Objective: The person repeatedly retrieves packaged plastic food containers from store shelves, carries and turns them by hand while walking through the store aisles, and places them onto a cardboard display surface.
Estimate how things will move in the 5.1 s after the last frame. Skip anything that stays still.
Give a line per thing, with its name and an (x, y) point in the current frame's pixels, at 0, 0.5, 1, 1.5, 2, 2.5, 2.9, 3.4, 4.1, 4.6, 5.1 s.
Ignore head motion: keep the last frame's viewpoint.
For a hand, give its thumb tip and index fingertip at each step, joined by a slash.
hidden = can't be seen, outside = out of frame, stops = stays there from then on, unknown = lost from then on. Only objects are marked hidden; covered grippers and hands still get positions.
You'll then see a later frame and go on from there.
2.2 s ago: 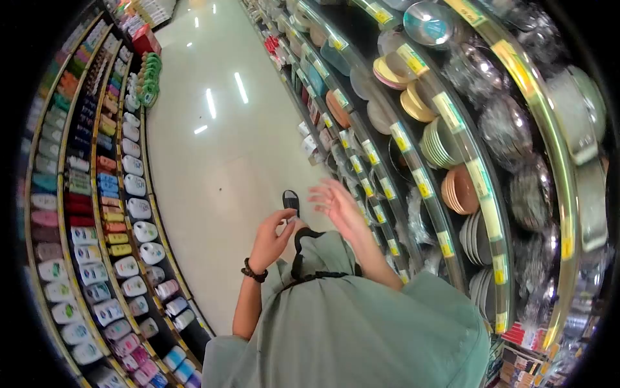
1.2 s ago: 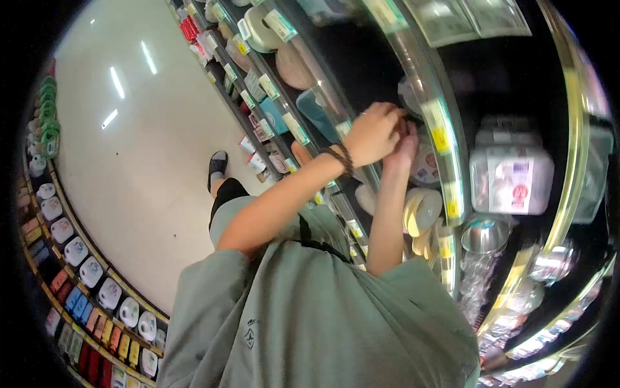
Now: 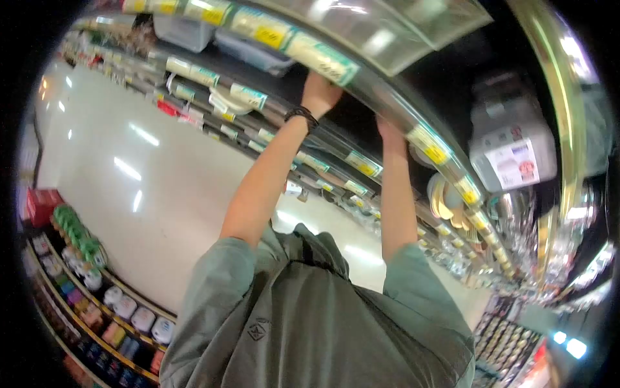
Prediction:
round clear plastic food container with white label: hidden hidden hidden hidden (407, 203) (396, 354) (396, 376) (425, 368) (446, 365) (459, 356) (474, 353)
left hand: (341, 85)/(341, 70) (329, 114)/(332, 99) (341, 75)/(340, 60) (334, 76)/(331, 65) (361, 219)/(366, 177) (384, 340)/(395, 310) (392, 365)/(406, 342) (428, 357)/(424, 351) (450, 359)/(448, 353) (461, 348)/(457, 348) (475, 346)/(472, 346)
right hand: (381, 97)/(378, 89) (364, 142)/(362, 126) (382, 116)/(385, 108) (371, 93)/(375, 91) (400, 216)/(411, 208) (381, 360)/(390, 345) (382, 375)/(389, 367) (415, 372)/(415, 371) (438, 365)/(436, 360) (453, 359)/(450, 354) (470, 356)/(467, 354)

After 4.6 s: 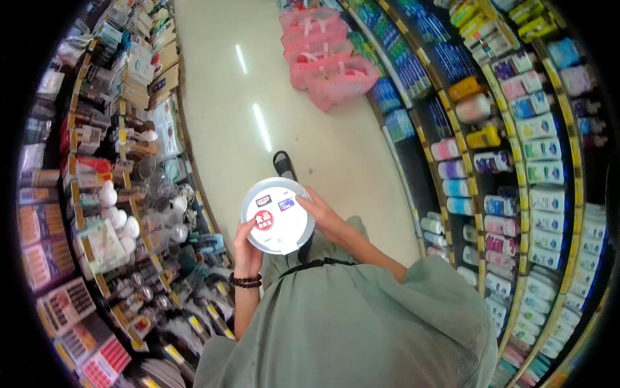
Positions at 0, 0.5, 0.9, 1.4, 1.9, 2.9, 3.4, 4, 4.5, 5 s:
round clear plastic food container with white label: (278, 215) (239, 74) (211, 42) (207, 0) outside outside outside outside outside outside
left hand: (249, 219)/(260, 209) (207, 57)/(216, 57) (190, 28)/(199, 29) outside outside outside outside outside outside unknown
right hand: (297, 198)/(291, 190) (245, 39)/(250, 42) (217, 7)/(223, 17) outside outside outside outside outside outside unknown

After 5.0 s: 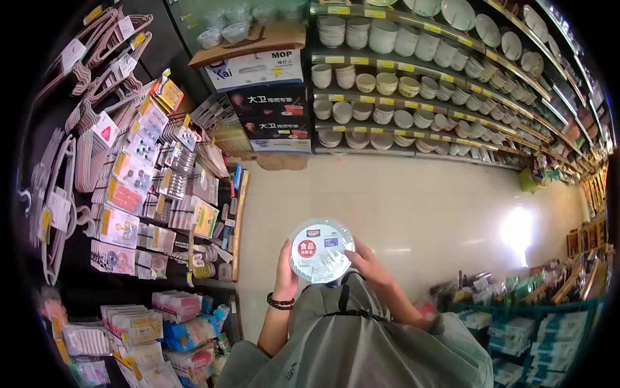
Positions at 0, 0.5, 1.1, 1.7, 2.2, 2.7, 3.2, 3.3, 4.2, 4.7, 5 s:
round clear plastic food container with white label: (321, 250) (299, 134) (258, 80) (205, 34) (207, 30) (207, 30) (207, 30) (207, 30) hidden hidden hidden
left hand: (287, 242)/(304, 236) (300, 140)/(270, 122) (266, 76)/(248, 69) (211, 29)/(199, 26) (211, 41)/(201, 40) (226, 100)/(213, 102) (230, 147)/(211, 156) (230, 166)/(212, 173) (266, 374)/(265, 378) outside outside
right hand: (346, 251)/(339, 239) (319, 125)/(319, 116) (276, 66)/(278, 60) (212, 28)/(216, 25) (218, 43)/(213, 45) (227, 92)/(222, 104) (210, 163)/(211, 182) (213, 185)/(217, 205) (212, 367)/(219, 368) outside outside

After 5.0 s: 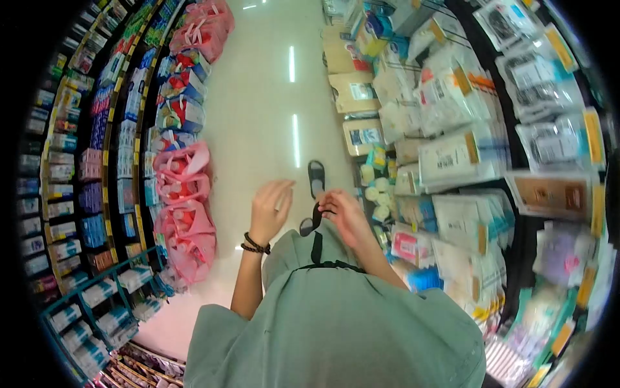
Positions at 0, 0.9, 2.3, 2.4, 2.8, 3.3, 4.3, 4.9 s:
left hand: (289, 191)/(290, 182) (263, 50)/(260, 49) outside outside outside outside outside outside
right hand: (336, 192)/(328, 196) (311, 3)/(307, 4) outside outside outside outside outside outside

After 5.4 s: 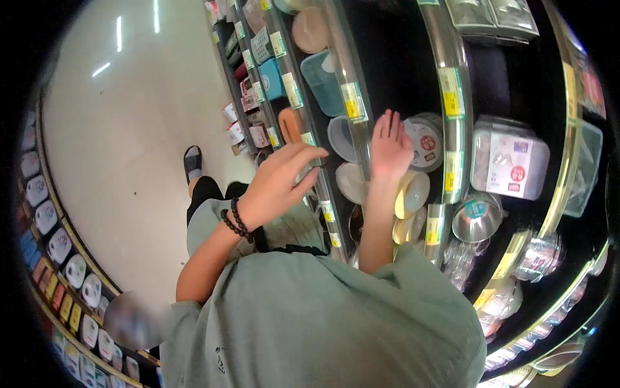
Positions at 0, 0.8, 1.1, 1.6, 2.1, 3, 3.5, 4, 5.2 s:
round clear plastic food container with white label: (423, 143) (417, 156) (412, 113) (330, 96) (315, 208) (310, 362) (330, 386) outside outside
left hand: (315, 172)/(323, 155) (410, 129)/(411, 127) (407, 99)/(407, 84) (292, 98)/(286, 92) (297, 166)/(300, 151) (325, 349)/(319, 347) (332, 385)/(339, 375) outside/(327, 383) outside
right hand: (405, 132)/(400, 119) (403, 157)/(401, 151) (408, 148)/(407, 142) (364, 116)/(345, 102) (341, 215)/(328, 193) (301, 369)/(301, 359) outside/(317, 385) outside outside

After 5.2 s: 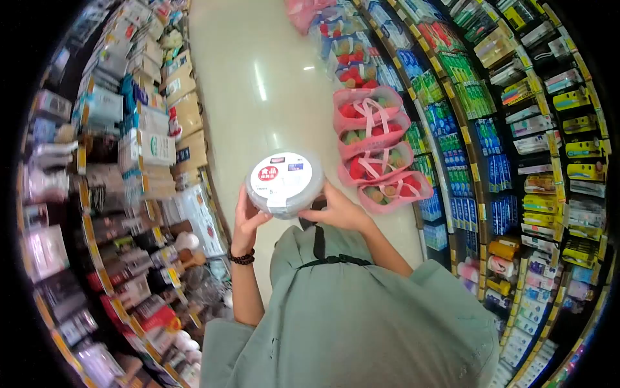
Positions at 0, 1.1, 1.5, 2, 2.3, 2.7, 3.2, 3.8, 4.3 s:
round clear plastic food container with white label: (284, 183) outside outside outside outside outside outside outside outside
left hand: (271, 215)/(259, 176) outside outside outside outside outside outside outside outside
right hand: (302, 217)/(306, 173) outside outside outside outside outside outside outside outside

